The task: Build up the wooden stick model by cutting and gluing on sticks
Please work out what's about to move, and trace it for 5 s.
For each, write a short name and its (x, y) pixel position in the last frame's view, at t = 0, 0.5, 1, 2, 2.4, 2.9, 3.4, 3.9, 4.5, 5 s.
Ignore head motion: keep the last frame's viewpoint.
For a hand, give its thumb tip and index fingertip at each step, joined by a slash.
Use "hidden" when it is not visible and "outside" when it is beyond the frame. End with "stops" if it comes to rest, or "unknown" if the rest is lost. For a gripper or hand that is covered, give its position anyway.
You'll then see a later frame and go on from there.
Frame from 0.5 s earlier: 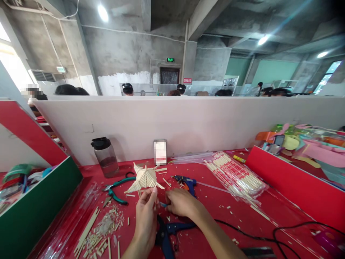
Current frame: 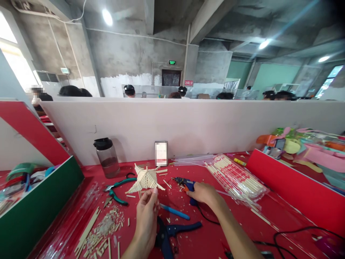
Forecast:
blue hot glue gun: (188, 185) (189, 167) (185, 171) (174, 208) (174, 207) stops
short wooden stick piece: (156, 189) (155, 190) (149, 197) (148, 203) (150, 205) (154, 206) stops
left hand: (157, 189)/(156, 194) (155, 192)/(155, 195) (151, 200)/(149, 203) (151, 204)/(145, 209) (154, 205)/(148, 212) (156, 206)/(152, 211) stops
right hand: (187, 192)/(192, 191) (191, 174)/(191, 174) (185, 185)/(185, 178) (172, 210)/(176, 215) (172, 208)/(177, 213) (172, 207)/(177, 212) stops

